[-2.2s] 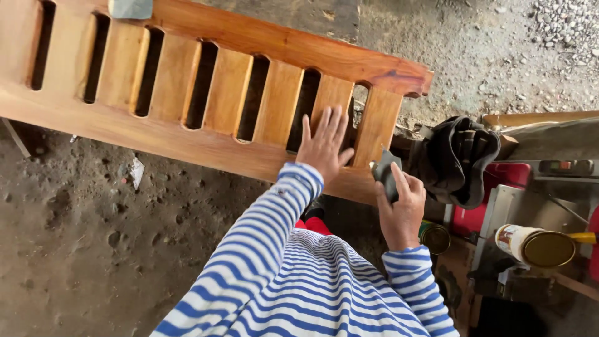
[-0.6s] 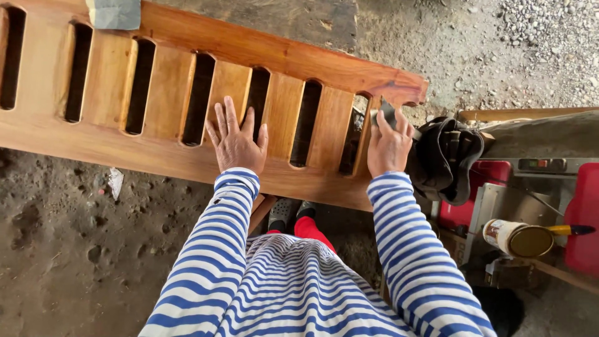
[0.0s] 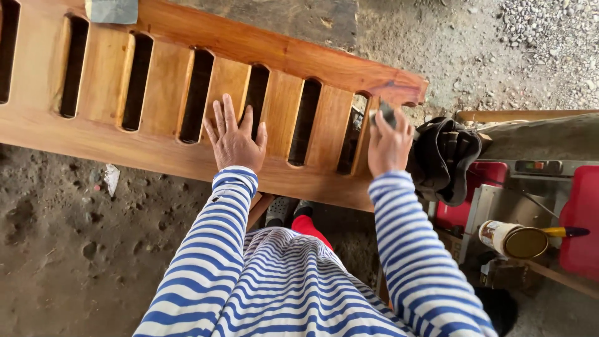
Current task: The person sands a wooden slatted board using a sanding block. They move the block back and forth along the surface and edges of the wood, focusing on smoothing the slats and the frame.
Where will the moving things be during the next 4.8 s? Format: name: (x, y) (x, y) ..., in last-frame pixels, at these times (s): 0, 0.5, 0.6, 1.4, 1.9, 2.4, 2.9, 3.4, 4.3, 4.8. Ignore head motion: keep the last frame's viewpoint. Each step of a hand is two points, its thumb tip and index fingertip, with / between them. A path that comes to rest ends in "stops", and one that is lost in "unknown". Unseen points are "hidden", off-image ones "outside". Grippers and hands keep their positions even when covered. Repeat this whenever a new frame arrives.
dark gray folded sandpaper block: (385, 114) (372, 159) (383, 130) (378, 112) (372, 165) (373, 140) (377, 101) (362, 154) (368, 138) (385, 147)
right hand: (373, 130)/(378, 116) (363, 169)/(367, 154) (370, 143)/(375, 129) (366, 129)/(370, 115) (360, 177)/(364, 163) (360, 154)/(364, 140) (363, 116)/(369, 103) (351, 162)/(357, 148) (355, 146)/(361, 133) (372, 154)/(380, 140)

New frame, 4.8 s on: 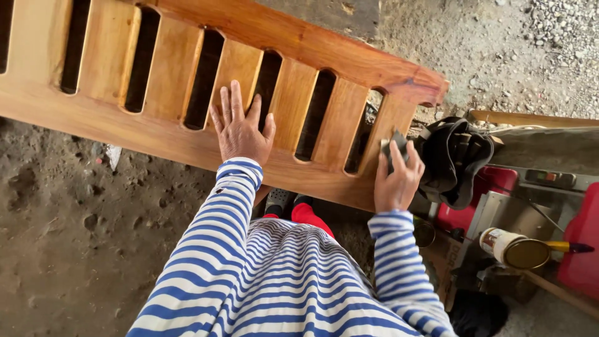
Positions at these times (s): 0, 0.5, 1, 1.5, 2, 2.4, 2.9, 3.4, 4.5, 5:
dark gray folded sandpaper block: (396, 148) (411, 117) (407, 120) (406, 139) (409, 119) (398, 156) (402, 165) (413, 127) (408, 184) (402, 182)
right hand: (382, 154)/(392, 140) (401, 125)/(411, 113) (397, 133)/(406, 119) (387, 149)/(407, 129) (399, 125)/(412, 111) (386, 160)/(398, 145) (391, 170)/(399, 153) (404, 128)/(411, 118) (407, 189)/(398, 173) (403, 189)/(394, 181)

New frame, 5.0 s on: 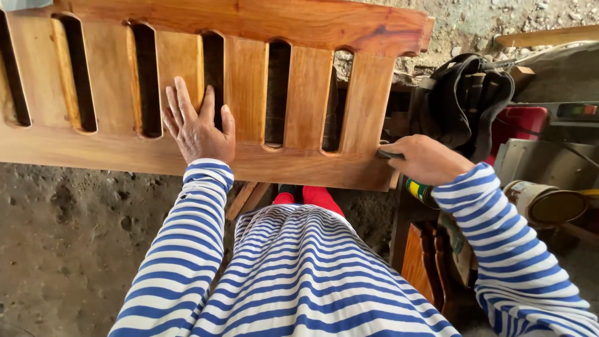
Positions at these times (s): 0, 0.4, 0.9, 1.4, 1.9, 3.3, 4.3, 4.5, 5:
dark gray folded sandpaper block: (389, 153) (417, 183) (379, 125) (387, 112) (397, 87) (454, 184) (407, 130) (374, 151) (375, 164)
left hand: (225, 106)/(211, 87) (225, 107)/(213, 87) (225, 108)/(212, 88) (226, 109)/(213, 88) (226, 109)/(213, 88) (379, 152)/(389, 128) (388, 148)/(426, 110) (376, 153)/(401, 120) (380, 181)/(404, 151)
right hand: (390, 161)/(381, 151) (439, 184)/(407, 176) (366, 139)/(375, 114) (380, 121)/(386, 97) (388, 93)/(391, 73) (461, 172)/(466, 153) (408, 132)/(426, 112) (407, 140)/(431, 125) (378, 157)/(376, 158)

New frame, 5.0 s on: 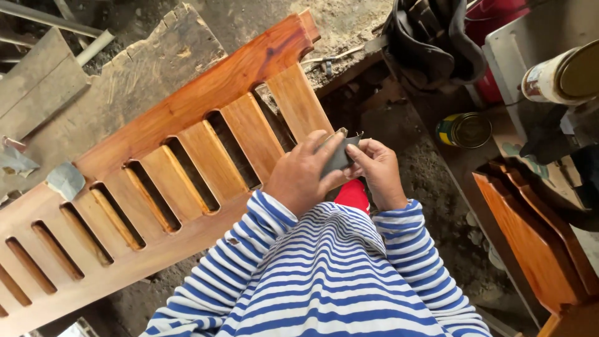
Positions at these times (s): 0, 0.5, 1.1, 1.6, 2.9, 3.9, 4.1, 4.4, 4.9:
dark gray folded sandpaper block: (341, 156) (318, 103) (306, 74) (331, 115) (308, 80) (311, 76) (333, 120) (308, 84) (300, 78)
left hand: (344, 172)/(347, 135) (327, 127)/(323, 99) (321, 94)/(313, 77) (337, 128)/(335, 110) (316, 100)/(312, 81) (321, 98)/(317, 82) (338, 134)/(336, 116) (321, 106)/(316, 91) (314, 104)/(310, 87)
right hand: (349, 146)/(349, 148) (374, 132)/(375, 123) (373, 141)/(362, 154) stops

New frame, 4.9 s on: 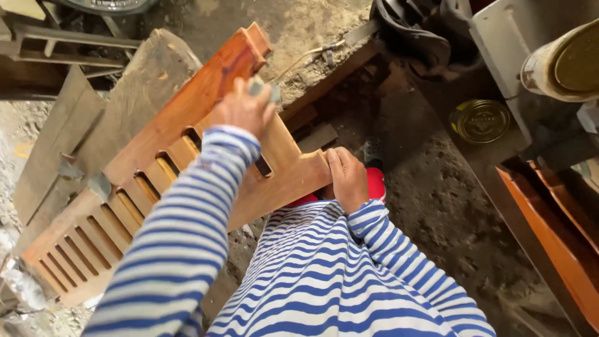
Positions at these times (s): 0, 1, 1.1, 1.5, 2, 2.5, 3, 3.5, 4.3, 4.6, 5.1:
dark gray folded sandpaper block: (264, 90) (294, 141) (274, 104) (299, 146) (305, 152) (277, 107) (257, 183) (266, 186) (267, 179) (272, 145) (270, 90)
left hand: (281, 113)/(277, 97) (300, 156)/(298, 133) (285, 123)/(280, 101) (308, 162)/(306, 140) (307, 161)/(304, 143) (292, 124)/(284, 101) (268, 194)/(258, 172) (275, 193)/(265, 173) (276, 186)/(265, 167) (284, 157)/(272, 133) (286, 108)/(275, 87)
right hand: (333, 151)/(331, 161) (334, 153)/(332, 157) (336, 153)/(333, 159) (337, 154)/(335, 161) (338, 154)/(336, 160) (339, 158)/(337, 152) (305, 167)/(297, 142) (308, 170)/(297, 147) (268, 120)/(263, 90) (307, 153)/(301, 140) (341, 177)/(373, 129)

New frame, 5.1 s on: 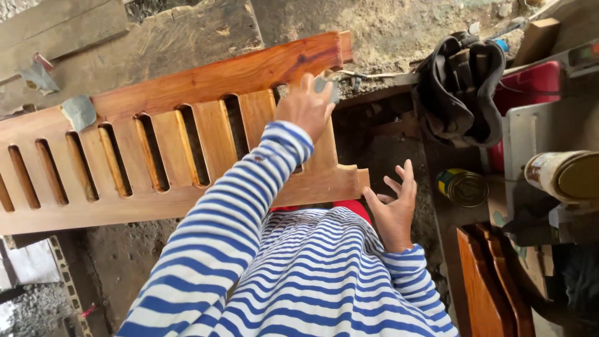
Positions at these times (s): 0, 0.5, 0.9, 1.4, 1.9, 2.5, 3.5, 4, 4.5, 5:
dark gray folded sandpaper block: (326, 89) (299, 161) (279, 159) (272, 119) (271, 112) (274, 99) (273, 104) (279, 129) (281, 152) (281, 163)
left hand: (334, 111)/(331, 88) (307, 175)/(306, 154) (285, 175)/(284, 153) (280, 138)/(277, 119) (283, 131)/(278, 113) (284, 116)/(277, 97) (287, 124)/(282, 103) (288, 138)/(285, 118) (290, 164)/(286, 143) (292, 175)/(288, 152)
right hand: (363, 192)/(409, 161) (363, 187)/(373, 163) (349, 163)/(357, 149) (353, 160)/(354, 164) stops

